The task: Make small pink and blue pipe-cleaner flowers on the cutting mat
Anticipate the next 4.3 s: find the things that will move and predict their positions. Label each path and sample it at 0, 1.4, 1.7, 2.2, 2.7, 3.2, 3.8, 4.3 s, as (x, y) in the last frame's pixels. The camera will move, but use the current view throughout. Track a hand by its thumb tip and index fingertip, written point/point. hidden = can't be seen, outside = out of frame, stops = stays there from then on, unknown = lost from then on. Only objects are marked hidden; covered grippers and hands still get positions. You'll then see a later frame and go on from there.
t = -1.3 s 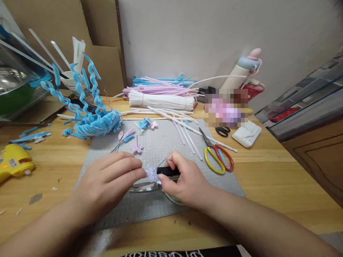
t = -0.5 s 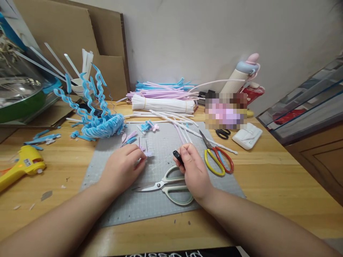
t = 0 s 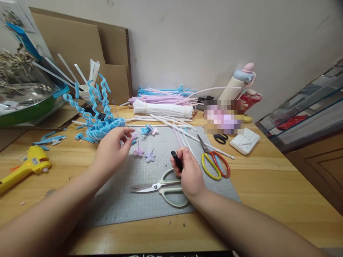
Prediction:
black lighter: (177, 161) (171, 173) (174, 165) (172, 162) (170, 163) (173, 168) (176, 160) (179, 160)
pale pink pipe-cleaner flower: (155, 131) (145, 160) (152, 163) (152, 172) (153, 177) (153, 182) (152, 175) (152, 168)
left hand: (133, 139)/(134, 133) (150, 157)/(142, 160) (152, 163)/(147, 161) (151, 168)/(153, 164) (152, 177)/(149, 175) (152, 185)/(151, 181) (149, 172)/(154, 166) (149, 172)/(151, 165)
right hand: (185, 146)/(179, 159) (157, 181)/(166, 165) (162, 164)/(166, 167) (160, 166)/(162, 166) (157, 172)/(159, 172) (155, 174)/(159, 175) (163, 163)/(164, 165) (164, 159)/(165, 162)

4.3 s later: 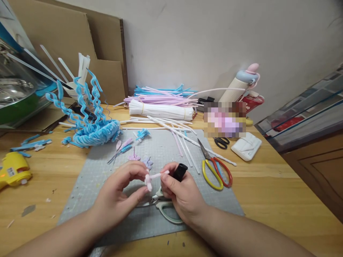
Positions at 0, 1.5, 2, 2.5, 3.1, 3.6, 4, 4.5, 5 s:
black lighter: (180, 173) (177, 176) (177, 174) (180, 175) (173, 180) (172, 181) (165, 178) (168, 179) (168, 176)
pale pink pipe-cleaner flower: (148, 181) (149, 177) (150, 174) (153, 175) (147, 178) (145, 179) (134, 175) (136, 175) (137, 176)
right hand: (163, 174)/(164, 175) (162, 178)/(168, 184) (163, 175)/(169, 180) (167, 175)/(172, 179) (161, 176)/(166, 178) (158, 177)/(163, 181) (167, 172)/(165, 183) (159, 178)/(168, 181) (161, 178)/(168, 181)

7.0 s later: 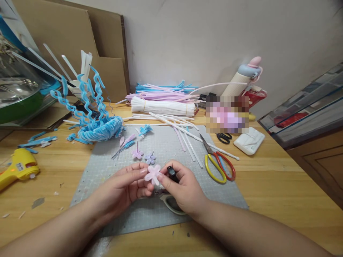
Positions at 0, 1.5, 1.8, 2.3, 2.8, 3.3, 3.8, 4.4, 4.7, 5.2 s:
black lighter: (173, 176) (176, 171) (168, 172) (173, 171) (172, 172) (171, 173) (171, 174) (171, 174) (169, 177) (165, 171)
pale pink pipe-cleaner flower: (153, 174) (153, 175) (152, 182) (156, 182) (153, 187) (153, 188) (151, 187) (151, 187) (151, 185) (143, 176)
left hand: (151, 171)/(151, 171) (143, 171)/(143, 177) (147, 173)/(144, 180) (148, 178)/(145, 186) (145, 177)/(140, 187) (144, 178)/(138, 189) (142, 177)/(139, 187) (141, 177)/(139, 189) (141, 175)/(139, 187) (136, 168)/(131, 175)
right hand: (157, 177)/(163, 178) (173, 161)/(172, 171) (162, 172)/(167, 175) (169, 172)/(174, 171) (167, 173)/(171, 173) (165, 174)/(169, 173) (164, 175)/(171, 171) (162, 175)/(176, 168) (160, 180)/(174, 171) (164, 179)/(169, 169)

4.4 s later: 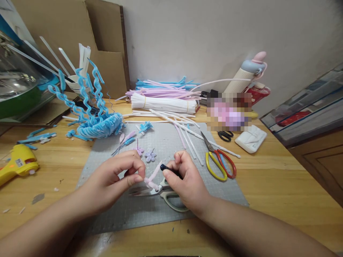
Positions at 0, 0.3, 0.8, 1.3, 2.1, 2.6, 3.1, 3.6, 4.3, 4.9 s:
black lighter: (171, 171) (170, 174) (165, 168) (169, 182) (177, 183) (171, 170) (174, 172) (178, 173) (176, 174) (176, 173)
pale pink pipe-cleaner flower: (151, 183) (151, 182) (143, 173) (134, 157) (135, 158) (150, 173) (153, 175) (164, 163) (160, 169) (160, 170)
left hand: (141, 174)/(139, 185) (141, 172)/(139, 184) (136, 165)/(131, 172) (128, 153)/(124, 157) (129, 154)/(125, 158) (142, 167)/(140, 170) (146, 169)/(143, 173) (166, 162)/(162, 169) (163, 167)/(162, 175) (163, 168)/(160, 176)
right hand: (162, 172)/(177, 165) (161, 177)/(175, 168) (164, 176)/(170, 166) (173, 181)/(161, 185) (181, 213)/(177, 210) (163, 168)/(160, 172) (177, 149)/(167, 178) (173, 153)/(179, 182) (169, 161)/(175, 181) (170, 160)/(175, 180)

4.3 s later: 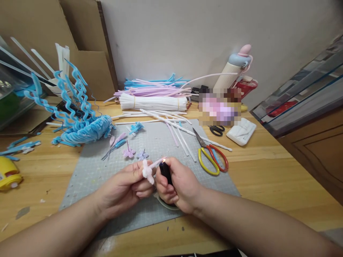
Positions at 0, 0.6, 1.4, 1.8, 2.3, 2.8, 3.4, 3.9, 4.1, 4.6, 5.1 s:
black lighter: (166, 174) (166, 174) (165, 174) (164, 169) (165, 166) (164, 168) (163, 170) (162, 169) (161, 168) (160, 161) (165, 177)
pale pink pipe-cleaner flower: (148, 171) (148, 172) (150, 173) (145, 167) (140, 159) (145, 167) (145, 167) (144, 167) (143, 165) (140, 162) (147, 177)
left hand: (150, 169)/(150, 177) (151, 170)/(149, 178) (152, 171)/(153, 174) (145, 162)/(144, 166) (129, 162)/(137, 163) (128, 167)/(141, 172) (129, 168)/(140, 170) (128, 169)/(139, 170) (126, 166)/(138, 167) (126, 155)/(131, 163) (144, 170)/(141, 175)
right hand: (159, 161)/(165, 182) (160, 160)/(164, 181) (159, 159)/(164, 182) (168, 147)/(158, 174) (152, 167)/(164, 165) (155, 170)/(164, 168) (152, 172)/(162, 170) (151, 172)/(162, 170) (149, 171)/(160, 168) (157, 161)/(160, 166) (161, 156)/(158, 178)

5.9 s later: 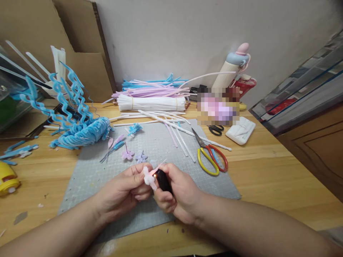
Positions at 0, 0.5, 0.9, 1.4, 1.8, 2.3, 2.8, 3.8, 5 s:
black lighter: (163, 182) (163, 184) (163, 183) (163, 181) (169, 168) (163, 172) (161, 170) (163, 176) (162, 176)
pale pink pipe-cleaner flower: (149, 178) (149, 179) (149, 179) (146, 180) (143, 165) (148, 167) (148, 173) (144, 179) (144, 179)
left hand: (149, 174)/(148, 178) (149, 174)/(148, 177) (149, 176)/(149, 176) (145, 173)/(142, 179) (130, 164)/(136, 168) (135, 182)/(144, 182) (142, 168)/(141, 172) (135, 173)/(136, 179) (132, 170)/(134, 176)
right hand: (157, 165)/(157, 184) (157, 167)/(156, 183) (157, 168)/(155, 183) (161, 159)/(157, 182) (169, 154)/(168, 169) (150, 170)/(159, 176) (154, 171)/(161, 180) (154, 179)/(161, 176) (155, 180)/(161, 177)

